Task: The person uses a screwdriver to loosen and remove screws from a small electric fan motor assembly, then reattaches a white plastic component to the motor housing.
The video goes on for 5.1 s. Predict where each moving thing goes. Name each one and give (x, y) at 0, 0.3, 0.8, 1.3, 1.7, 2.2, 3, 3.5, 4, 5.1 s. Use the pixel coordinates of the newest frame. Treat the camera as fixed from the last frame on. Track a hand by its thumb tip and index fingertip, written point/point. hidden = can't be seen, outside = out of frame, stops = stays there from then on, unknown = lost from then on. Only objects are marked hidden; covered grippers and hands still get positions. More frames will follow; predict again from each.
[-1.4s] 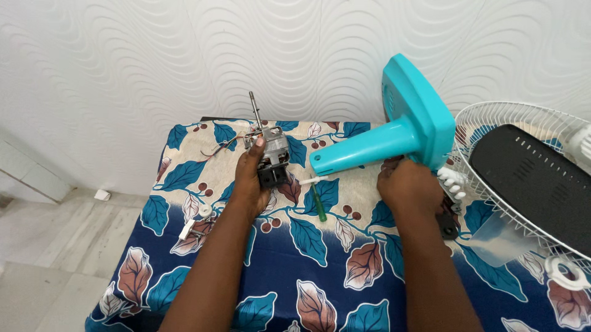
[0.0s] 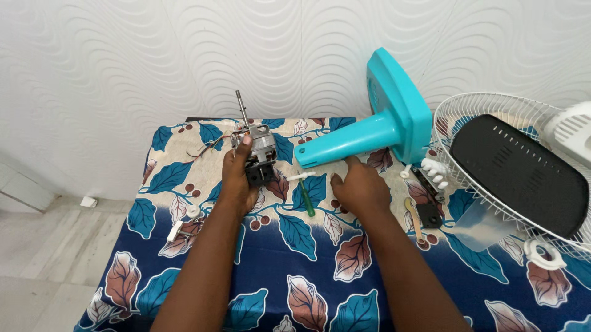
small white plastic gear: (193, 210) (193, 210) (193, 210) (193, 210) (193, 210) (215, 198) (253, 178) stops
left hand: (246, 139)/(258, 142) (252, 139)/(250, 145) (262, 137)/(248, 147) (226, 142)/(246, 140) (249, 162)/(242, 146) (259, 175)/(238, 151) (233, 148)/(246, 145) (233, 142)/(249, 141) stops
right hand: (334, 178)/(344, 163) (327, 179)/(339, 169) (326, 179)/(339, 171) (299, 183)/(305, 179) (203, 233)/(196, 223) (190, 244)/(190, 228) (253, 185)/(255, 169) (258, 182)/(258, 172) (258, 183)/(257, 174) (262, 192)/(256, 174)

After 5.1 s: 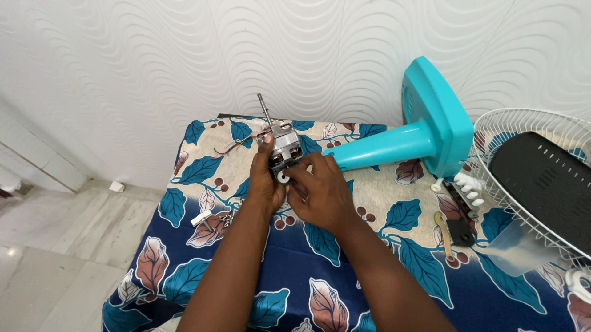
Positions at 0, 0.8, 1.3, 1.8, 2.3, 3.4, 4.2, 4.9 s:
metal fan motor with shaft: (284, 148) (297, 160) (309, 167) (308, 167) (306, 166) (284, 152) (282, 148) (285, 146)
small white plastic gear: (284, 177) (283, 188) (288, 193) (288, 192) (287, 193) (278, 180) (281, 176) (284, 175)
white plastic gear pin: (329, 182) (329, 182) (329, 182) (329, 182) (329, 182) (320, 176) (302, 174) (300, 170)
left hand: (266, 139)/(282, 139) (281, 147)/(298, 144) (297, 160)/(307, 151) (296, 158)/(305, 150) (297, 156)/(305, 149) (265, 140)/(282, 138) stops
right hand: (292, 190)/(287, 172) (324, 154)/(327, 139) (330, 124)/(320, 124) (316, 115)/(321, 121) (321, 110)/(321, 112) (322, 174)/(320, 169) (307, 170)/(307, 160) (304, 172)/(306, 163)

